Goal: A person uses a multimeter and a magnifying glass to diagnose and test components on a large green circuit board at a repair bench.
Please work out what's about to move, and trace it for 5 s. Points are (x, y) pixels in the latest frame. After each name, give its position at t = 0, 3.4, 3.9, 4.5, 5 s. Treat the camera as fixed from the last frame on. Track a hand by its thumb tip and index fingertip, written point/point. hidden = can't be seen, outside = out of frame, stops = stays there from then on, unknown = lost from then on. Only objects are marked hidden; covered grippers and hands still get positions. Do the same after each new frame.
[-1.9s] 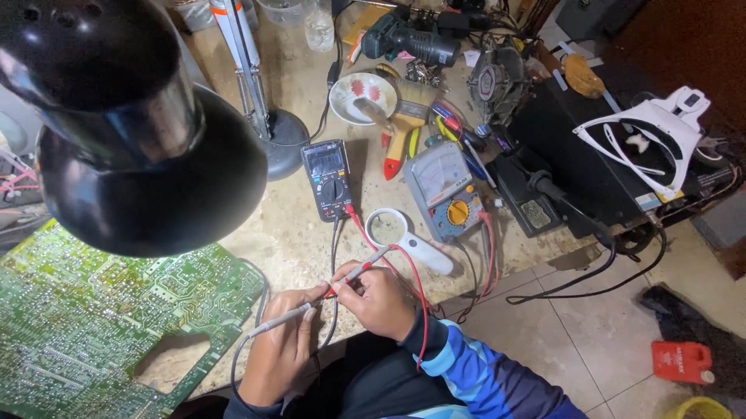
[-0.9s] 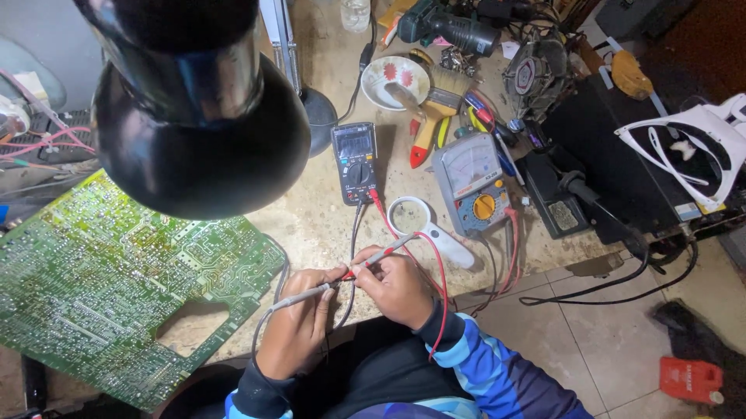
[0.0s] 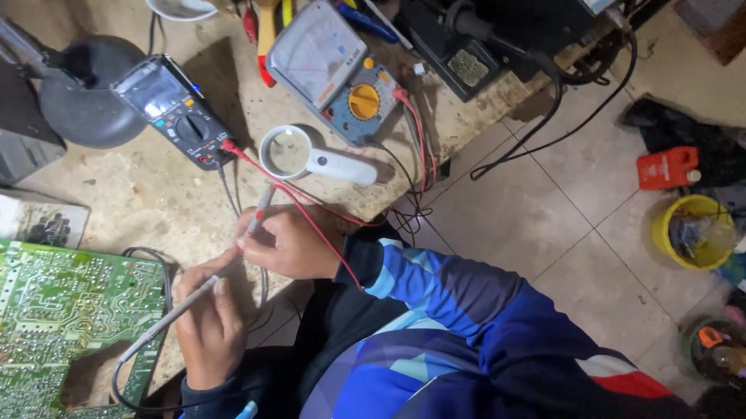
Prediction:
red-tipped multimeter probe: (261, 209) hidden hidden hidden (220, 230)
black-tipped multimeter probe: (181, 308) hidden hidden (236, 308) (209, 305)
small teal electronic component: hidden hidden outside outside (224, 232)
right hand: (243, 241)/(241, 240) outside outside outside (229, 242)/(224, 224)

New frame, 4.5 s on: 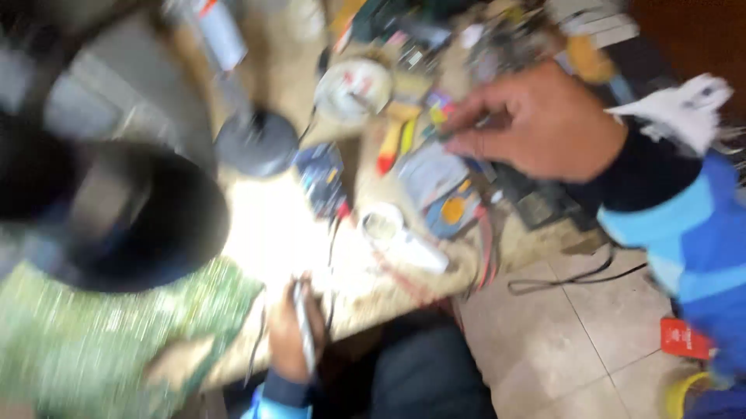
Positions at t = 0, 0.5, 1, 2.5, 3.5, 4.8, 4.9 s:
red-tipped multimeter probe: hidden (319, 262) (319, 262) (319, 262) (319, 262) (368, 288) (345, 286)
black-tipped multimeter probe: (303, 324) (293, 314) (293, 316) (295, 318) (287, 323) (274, 318) (275, 320)
small teal electronic component: (442, 135) (320, 262) (316, 276) (317, 285) (301, 281) stops
left hand: (306, 293)/(301, 278) (294, 284)/(291, 274) (302, 285)/(290, 284) (312, 290)/(294, 287) (294, 285)/(279, 289) (287, 288)/(277, 278) (290, 292)/(278, 282)
right hand: (451, 148)/(447, 132) (321, 273)/(320, 257) (316, 285)/(319, 272) (323, 285)/(323, 282) (307, 277)/(304, 268) (343, 278)/(346, 271) (325, 279)/(325, 281)

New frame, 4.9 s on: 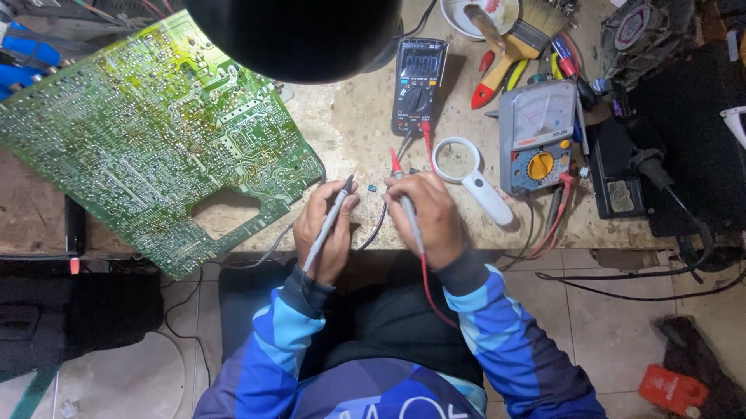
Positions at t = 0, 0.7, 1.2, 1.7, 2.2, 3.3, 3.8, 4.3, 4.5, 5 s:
red-tipped multimeter probe: (408, 207) (374, 203) (412, 189) (419, 177) (413, 181) (409, 180) stops
black-tipped multimeter probe: (330, 221) (321, 230) (333, 232) (330, 240) (327, 234) (331, 232) stops
small teal electronic component: (372, 187) (350, 192) hidden hidden hidden hidden hidden hidden hidden hidden
left hand: (352, 196)/(341, 183) (339, 205)/(333, 190) (356, 211)/(350, 198) (358, 220)/(352, 207) stops
right hand: (388, 194)/(390, 194) (352, 198)/(357, 192) (385, 178)/(386, 161) (392, 174)/(387, 178) (388, 189)/(383, 193) stops

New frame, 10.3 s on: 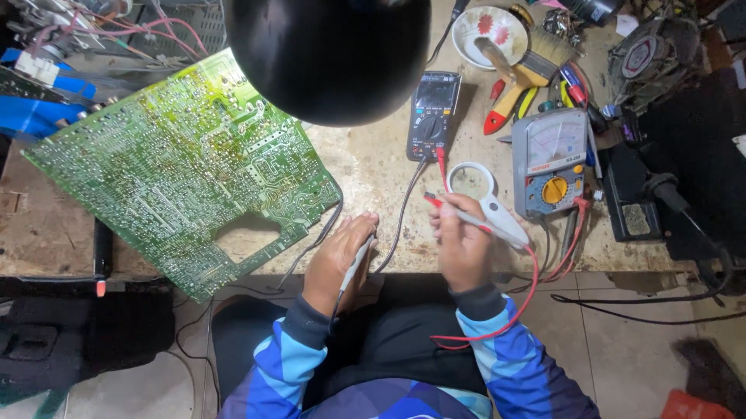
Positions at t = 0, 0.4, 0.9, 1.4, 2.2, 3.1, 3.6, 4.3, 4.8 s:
red-tipped multimeter probe: (464, 216) (429, 233) (416, 241) (425, 216) stops
black-tipped multimeter probe: (356, 263) (387, 243) (384, 265) (402, 225) stops
white magnifying glass: (487, 203) (487, 203) (487, 203) (487, 203) (487, 204) (431, 260) (436, 263) stops
small teal electronic component: hidden hidden hidden hidden (383, 194) (390, 200) (393, 206) stops
left hand: (379, 242)/(374, 226) (397, 219)/(403, 195) (402, 234)/(396, 236) (393, 189)/(418, 168) (380, 202)/(373, 185) (392, 212)/(369, 188) stops
right hand: (446, 205)/(442, 199) (426, 206)/(427, 193) (403, 227)/(408, 216) (555, 153)/(565, 124) (485, 223)/(494, 194) (431, 266)/(444, 250) (436, 267)/(448, 253) stops

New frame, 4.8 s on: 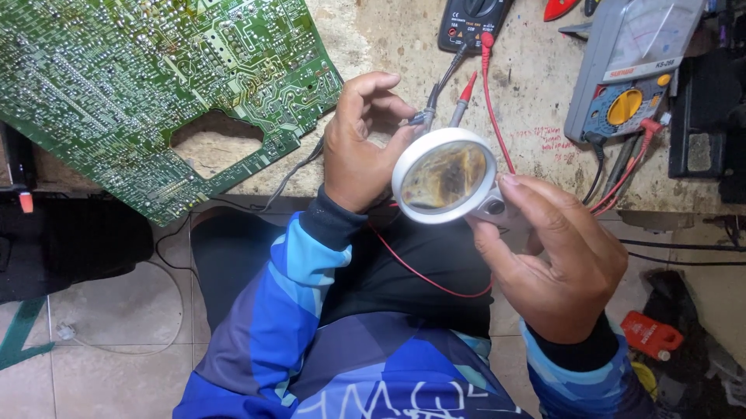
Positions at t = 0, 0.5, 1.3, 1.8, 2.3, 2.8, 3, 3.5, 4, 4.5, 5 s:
white magnifying glass: (483, 198) (485, 201) (563, 134) stops
white pen-like tool with blue end: (691, 51) (691, 51) (691, 51) (686, 12) (482, 130) (516, 120) (587, 119) (495, 148) (491, 157) stops
left hand: (421, 126)/(392, 82) (417, 127)/(396, 80) (413, 116)/(420, 98) (428, 124)/(422, 108) (429, 127)/(415, 110) (431, 127)/(416, 115) (430, 126)/(415, 113) (429, 117)/(417, 106) (425, 118)/(416, 107) (421, 114)/(413, 105) (426, 117)/(420, 113)
right hand: (477, 201)/(504, 187) (480, 204)/(507, 188) (719, 46)/(725, 35) (698, 23)/(694, 3) (475, 135)/(470, 121) (504, 114)/(509, 102) (590, 111)/(588, 117) (478, 144)/(484, 134) (469, 148)/(475, 140) (467, 150)/(470, 141) (467, 147)/(469, 138)

